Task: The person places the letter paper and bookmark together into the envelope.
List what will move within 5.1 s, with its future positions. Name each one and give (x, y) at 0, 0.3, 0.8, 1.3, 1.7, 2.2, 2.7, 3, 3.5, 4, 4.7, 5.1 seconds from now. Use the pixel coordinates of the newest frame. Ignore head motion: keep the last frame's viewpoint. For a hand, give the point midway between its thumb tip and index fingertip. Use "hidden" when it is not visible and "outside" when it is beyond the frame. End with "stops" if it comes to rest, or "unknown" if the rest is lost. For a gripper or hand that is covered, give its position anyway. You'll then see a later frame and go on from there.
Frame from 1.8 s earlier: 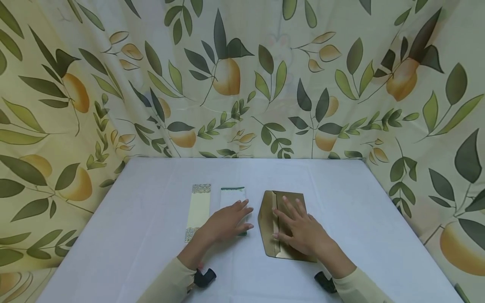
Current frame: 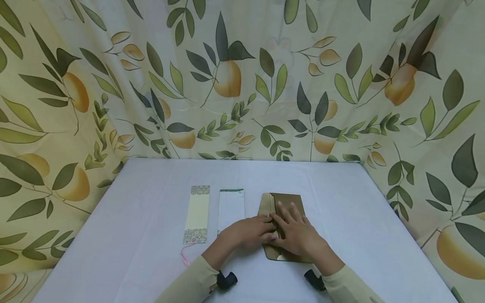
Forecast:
gold envelope: (286, 227) (286, 227) (284, 226) (282, 223) (282, 221) stops
left hand: (285, 232) (283, 233) (280, 230) (279, 229) (278, 228) (277, 227) (274, 224) (266, 216) (247, 202) (228, 194) (241, 200) (244, 209)

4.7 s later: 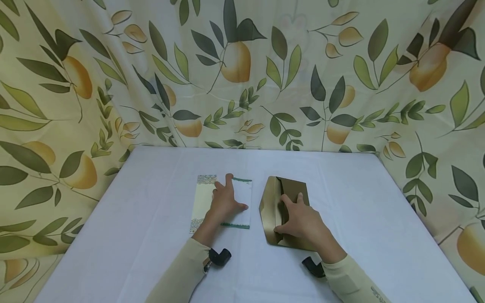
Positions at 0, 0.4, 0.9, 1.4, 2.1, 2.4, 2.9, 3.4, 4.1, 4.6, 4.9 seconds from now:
white letter paper with green borders: (237, 203) (239, 201) (240, 198) (253, 197) (264, 202) (265, 203) (265, 203) (268, 204) (274, 207) stops
left hand: (249, 191) (252, 201) (251, 196) (261, 195) (272, 200) (273, 199) (270, 202) (272, 199) (276, 201) (279, 205) (281, 207)

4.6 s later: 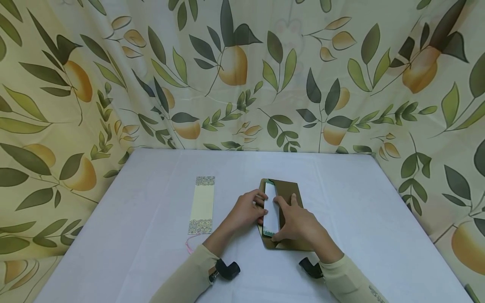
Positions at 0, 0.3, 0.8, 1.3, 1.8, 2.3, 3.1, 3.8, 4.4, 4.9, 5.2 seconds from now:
left hand: (276, 206) (278, 207) (282, 208) (282, 209) (283, 210) (282, 209) (274, 200) (256, 198) (237, 192) (225, 189) (219, 188)

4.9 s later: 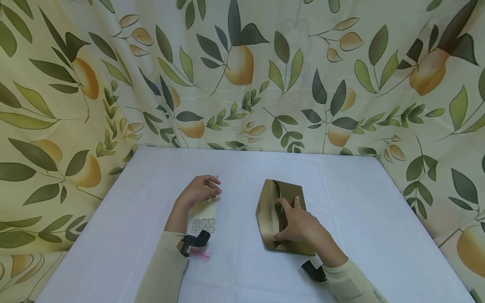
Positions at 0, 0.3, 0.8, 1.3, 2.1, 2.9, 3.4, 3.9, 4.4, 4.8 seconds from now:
cream bookmark with pink tassel: (205, 205) (205, 205) (206, 203) (206, 204) (206, 203) (207, 202) (208, 197) (212, 193) (216, 193) (220, 192)
left hand: (229, 189) (223, 187) (211, 186) (213, 188) (218, 195) (218, 194) (219, 187) (219, 184) (223, 183) (227, 183)

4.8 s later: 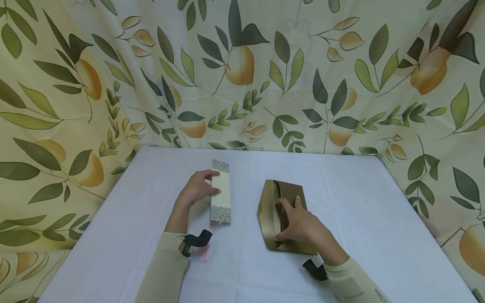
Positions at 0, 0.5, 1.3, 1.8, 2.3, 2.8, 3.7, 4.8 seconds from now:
cream bookmark with pink tassel: (221, 191) (224, 191) (234, 193) (244, 197) (251, 203) (256, 207) (261, 208) (262, 209)
left hand: (228, 182) (232, 182) (242, 184) (251, 188) (259, 193) (264, 197) (268, 199) (269, 199)

